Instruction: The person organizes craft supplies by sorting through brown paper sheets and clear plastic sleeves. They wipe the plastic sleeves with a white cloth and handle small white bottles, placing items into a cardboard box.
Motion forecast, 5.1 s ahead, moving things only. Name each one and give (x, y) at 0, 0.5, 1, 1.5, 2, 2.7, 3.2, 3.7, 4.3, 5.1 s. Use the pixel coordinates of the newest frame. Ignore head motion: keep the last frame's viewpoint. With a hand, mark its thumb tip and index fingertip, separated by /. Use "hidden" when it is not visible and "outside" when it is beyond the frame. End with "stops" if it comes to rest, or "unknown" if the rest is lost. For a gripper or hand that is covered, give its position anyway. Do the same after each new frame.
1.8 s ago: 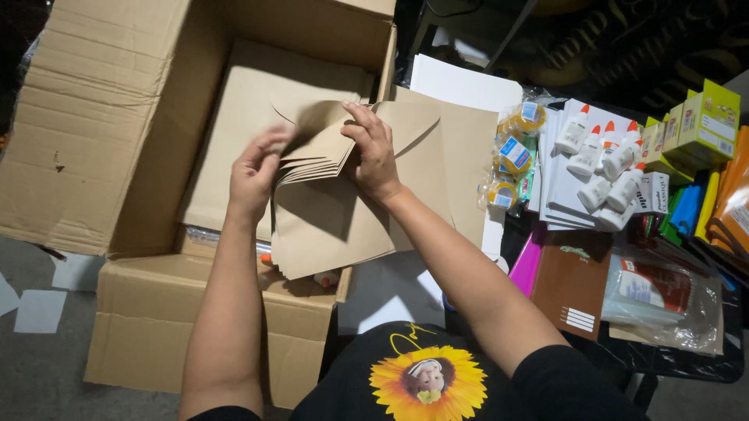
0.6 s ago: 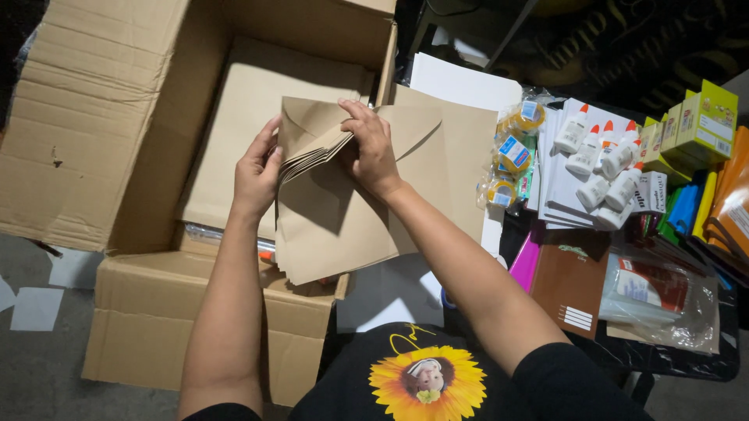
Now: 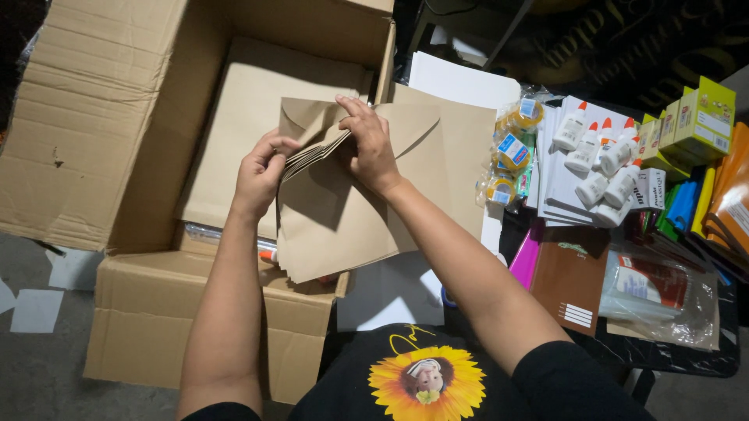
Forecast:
stack of short brown envelopes: (349, 193) (349, 191) (361, 185) (445, 84) (434, 124) (405, 171) (403, 178) (395, 164) stops
stack of long brown envelopes: (248, 111) (248, 111) (248, 111) (248, 111) (248, 111) (248, 111) (248, 111) (248, 111) (215, 161) (216, 148)
left hand: (284, 157)/(297, 149) (290, 137)/(303, 122) (297, 133)/(311, 103) (388, 139)/(391, 135) (372, 123)/(361, 97) (354, 148)/(344, 113) (372, 177)/(369, 162) (215, 161)/(192, 155) (188, 176)/(176, 180) (180, 187)/(203, 180)
right hand: (356, 138)/(344, 126) (355, 140)/(340, 110) (353, 121)/(348, 100) (546, 34)/(569, 14) (482, 154)/(498, 141) (425, 195)/(448, 171) (414, 216)/(428, 194) (363, 178)/(365, 145) (300, 133)/(310, 136) (312, 132)/(321, 136)

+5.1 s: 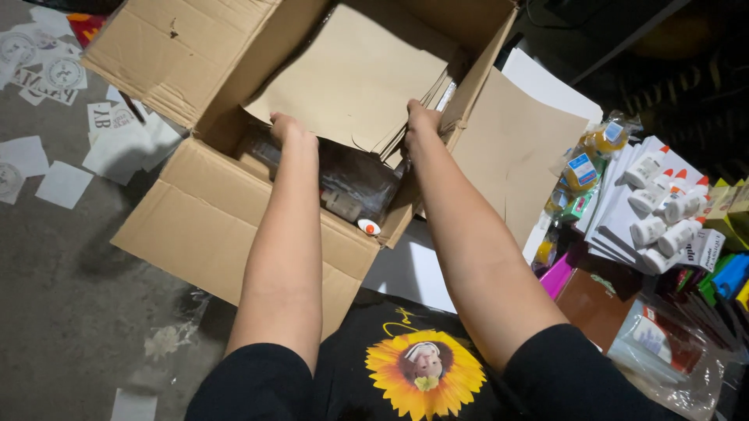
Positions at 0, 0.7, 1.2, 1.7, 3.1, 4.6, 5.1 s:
stack of long brown envelopes: (349, 84) (357, 78) (391, 62) (462, 120) (442, 180) (446, 189) (453, 190)
left hand: (271, 112)/(291, 112) (260, 101)/(266, 106) (306, 86)/(320, 63) (386, 95)/(392, 64) (397, 114)/(402, 88) (408, 69)/(398, 69) (399, 63)/(396, 60)
right hand: (410, 101)/(415, 108) (401, 97)/(395, 100) (467, 101)/(449, 88) (514, 174)/(505, 148) (516, 66)/(556, 31) (456, 115)/(467, 114) (454, 116)/(465, 100)

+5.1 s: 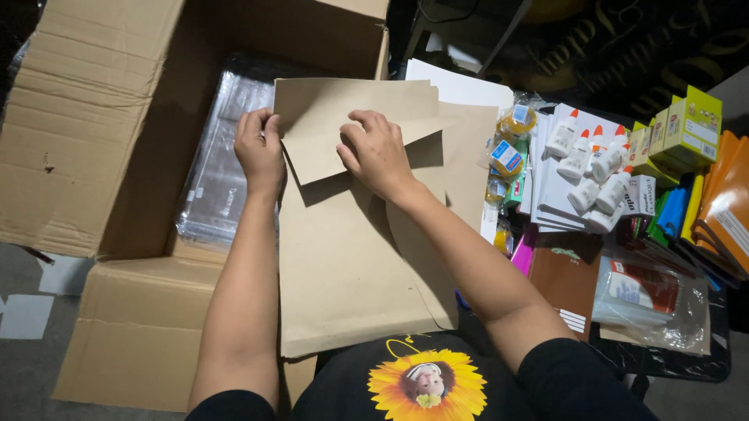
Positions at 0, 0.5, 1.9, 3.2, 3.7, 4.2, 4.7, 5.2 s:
left hand: (276, 118)/(274, 116) (281, 133)/(287, 121) (300, 129)/(293, 113) (314, 123)/(311, 97) (324, 132)/(332, 125) (314, 116)/(308, 101) (321, 126)/(321, 97) (329, 135)/(333, 125)
right hand: (341, 150)/(345, 133) (342, 152)/(342, 128) (374, 145)/(365, 134) (378, 152)/(369, 135) (380, 149)/(371, 136) (378, 149)/(378, 130) (374, 150)/(370, 131) (376, 146)/(372, 131)

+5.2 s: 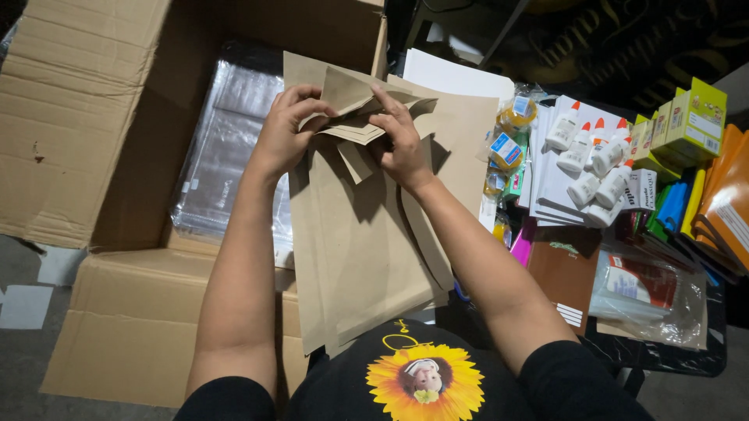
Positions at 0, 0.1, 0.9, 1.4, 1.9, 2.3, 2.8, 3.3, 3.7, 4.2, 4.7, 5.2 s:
left hand: (327, 124)/(332, 114) (326, 123)/(333, 115) (326, 123)/(328, 111) (328, 123)/(330, 111) (324, 122)/(331, 116) (323, 121)/(327, 106) (322, 125)/(334, 111) (324, 121)/(334, 102) (322, 105)/(326, 118) (347, 122)/(335, 97) (331, 114)/(332, 97) (332, 115)/(334, 101)

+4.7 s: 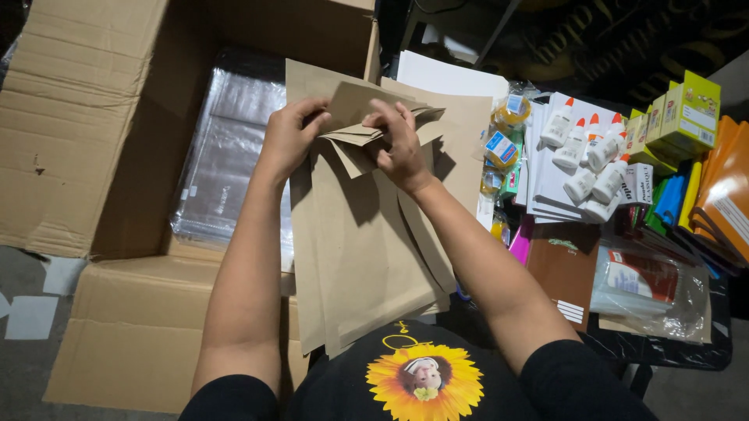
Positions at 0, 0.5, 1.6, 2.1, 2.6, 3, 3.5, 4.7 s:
stack of long brown envelopes: (366, 213) (367, 214) (367, 212) (376, 213) (411, 147) (441, 154) (425, 158) (470, 92)
left hand: (326, 114)/(326, 98) (327, 116)/(328, 102) (331, 124)/(329, 105) (337, 206)/(316, 151) (344, 145)/(334, 100) (392, 113)/(380, 102) (386, 159)/(366, 128) (365, 122)/(361, 104)
right hand: (376, 143)/(371, 116) (375, 142)/(370, 129) (375, 141)/(378, 120) (370, 123)/(365, 110) (490, 161)/(470, 154) (489, 158)/(493, 141) (462, 171)/(467, 152) (498, 169)/(496, 155)

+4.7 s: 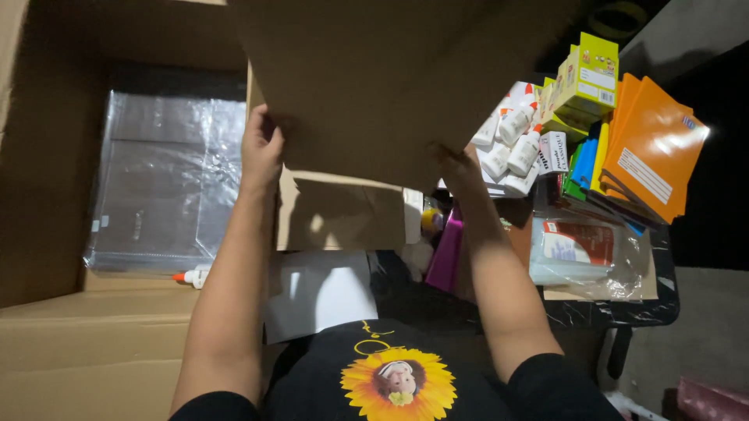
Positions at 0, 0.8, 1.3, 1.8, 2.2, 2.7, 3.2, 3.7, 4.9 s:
stack of long brown envelopes: (380, 82) (365, 112) (357, 144) stops
stack of clear plastic sleeves: (170, 181) (170, 181) (170, 181) (199, 176) (202, 169) (206, 168) (210, 170) (208, 170) (125, 170)
left hand: (286, 125)/(279, 106) (283, 153)/(265, 131) (217, 149)/(198, 131) (145, 203)/(104, 201) (150, 203)/(104, 213) (155, 202)/(111, 217) (136, 202)/(113, 208) (143, 201)/(139, 173) (77, 251)/(68, 220)
right hand: (433, 154)/(429, 140) (417, 145)/(415, 141) (401, 141)/(417, 121) (200, 138)/(219, 131) (263, 140)/(264, 142) (267, 150)/(282, 159) (276, 149)/(274, 155) (266, 150)/(282, 158) (239, 76)/(229, 51)

